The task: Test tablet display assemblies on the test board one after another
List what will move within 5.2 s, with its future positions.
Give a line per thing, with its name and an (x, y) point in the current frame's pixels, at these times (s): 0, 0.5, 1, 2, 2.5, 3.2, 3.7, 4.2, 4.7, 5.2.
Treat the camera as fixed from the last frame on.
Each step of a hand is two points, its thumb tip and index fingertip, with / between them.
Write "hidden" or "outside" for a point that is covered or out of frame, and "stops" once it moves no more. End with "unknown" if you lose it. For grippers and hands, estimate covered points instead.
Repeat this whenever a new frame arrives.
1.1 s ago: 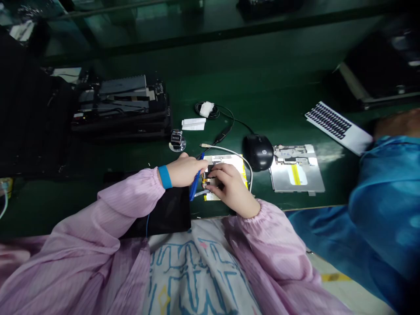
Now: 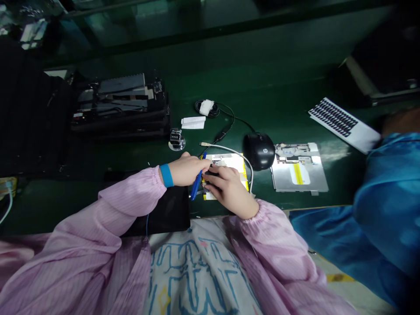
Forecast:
blue pen: (198, 179) (197, 170) (207, 192) (205, 187) (204, 188) (205, 187) (205, 187) (205, 187) (163, 196) (92, 192)
left hand: (199, 174)/(201, 176) (208, 170)/(201, 167) (217, 185)/(210, 185) (203, 178)/(204, 179) (202, 179)/(205, 179) (203, 178)/(205, 177) (202, 178)/(205, 176) (202, 178)/(205, 177) (179, 179)/(171, 181) (107, 181)/(96, 183)
right hand: (206, 185)/(202, 177) (224, 188)/(222, 184) (221, 187)/(214, 186) (215, 188)/(209, 180) (215, 188)/(210, 180) (213, 189)/(208, 180) (213, 189)/(207, 180) (213, 189)/(208, 180) (210, 191)/(207, 180) (209, 179)/(214, 170)

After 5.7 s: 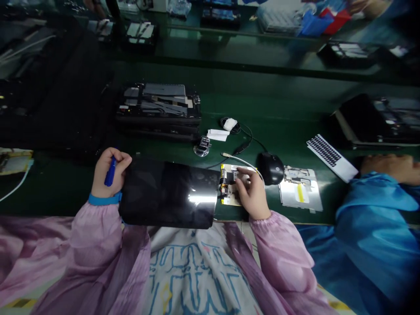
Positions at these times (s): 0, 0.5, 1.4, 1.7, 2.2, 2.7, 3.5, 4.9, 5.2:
blue pen: (119, 174) (115, 171) (114, 170) (109, 173) stops
tablet display assembly: (168, 197) (174, 195) (177, 198) (177, 200) (176, 196) stops
clear protective film: hidden hidden hidden (164, 201) (212, 193) (247, 196) (198, 229) (223, 170) (200, 183)
right hand: (238, 180)/(241, 171) (181, 219)/(185, 195) (152, 192)/(147, 170) (134, 166)/(135, 168) (235, 161)/(237, 162) (293, 172)/(297, 174) (236, 216)/(234, 218) (276, 123)/(249, 129) (244, 151)/(214, 148)

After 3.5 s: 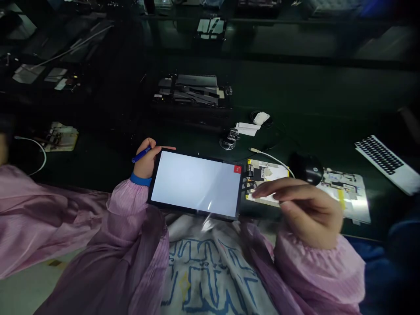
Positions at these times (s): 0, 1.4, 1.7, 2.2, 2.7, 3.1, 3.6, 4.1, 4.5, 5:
clear protective film: (230, 210) (255, 159) (232, 167) (199, 183) hidden hidden hidden hidden hidden hidden
left hand: (163, 147)/(153, 148) (163, 147)/(154, 148) (164, 147)/(155, 149) (158, 137)/(153, 147) (159, 138)/(154, 147) (159, 137)/(154, 146) (159, 137)/(154, 147) stops
right hand: (276, 202)/(274, 202) (332, 106)/(295, 114) (290, 134)/(253, 131) (199, 196)/(195, 187) (235, 207)/(240, 170) (235, 210)/(237, 171) (235, 208)/(240, 168) (237, 208)/(241, 169) (212, 215)/(205, 196) (203, 214)/(195, 201)

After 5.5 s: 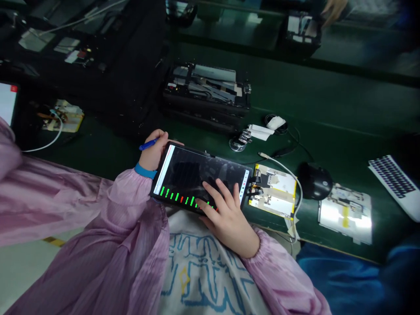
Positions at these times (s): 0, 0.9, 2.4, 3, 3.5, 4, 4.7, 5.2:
blue pen: (150, 144) (151, 145) (157, 135) (157, 135) (156, 139) (155, 140) (151, 142) (149, 142)
white USB cable: (297, 182) (297, 182) (310, 193) (305, 190) (308, 190) (299, 197) (295, 191) (296, 190)
left hand: (170, 132)/(163, 140) (171, 133)/(164, 141) (185, 131)/(168, 134) (183, 132)/(167, 133) (185, 133)/(164, 131) (183, 133)/(164, 134) (176, 134)/(161, 137) (174, 135)/(160, 137)
right hand: (203, 213)/(197, 203) (220, 206)/(223, 187) (258, 188)/(258, 188) (258, 193)/(260, 195) (257, 191)/(257, 192) (253, 191)/(253, 194) (249, 193)/(248, 193) (252, 195)/(249, 195)

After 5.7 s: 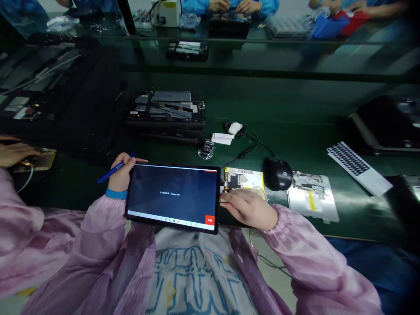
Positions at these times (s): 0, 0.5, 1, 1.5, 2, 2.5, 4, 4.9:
blue pen: (114, 171) (115, 171) (117, 171) (117, 170) (119, 168) (121, 166) (121, 170) (123, 171)
white USB cable: (259, 190) (258, 193) (248, 157) (255, 169) (262, 181) stops
black adapter cable: (246, 152) (246, 152) (246, 152) (226, 163) (231, 170) (230, 170) (233, 170) (237, 163)
left hand: (137, 159)/(125, 163) (139, 160)/(126, 163) (140, 160)/(127, 164) (139, 159)/(128, 163) (144, 158)/(130, 162) (147, 157)/(131, 159) (143, 159)/(131, 164) (143, 160)/(132, 164)
right hand: (222, 204)/(217, 200) (223, 208)/(219, 208) (240, 167)/(240, 155) (221, 166)/(222, 167) (225, 198)/(219, 193) (225, 201)/(220, 197) (220, 205)/(217, 202) (239, 177)/(239, 177)

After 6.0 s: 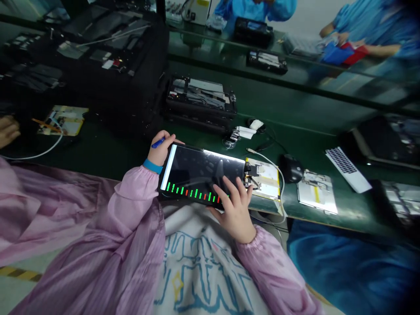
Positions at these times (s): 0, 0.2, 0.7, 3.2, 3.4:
tablet display assembly: (203, 178) (203, 177) (205, 172) (206, 163) (205, 165)
right hand: (209, 204)/(212, 187) (209, 203)/(211, 194) (224, 204)/(248, 183) (225, 192)/(244, 176) (225, 191)/(241, 179)

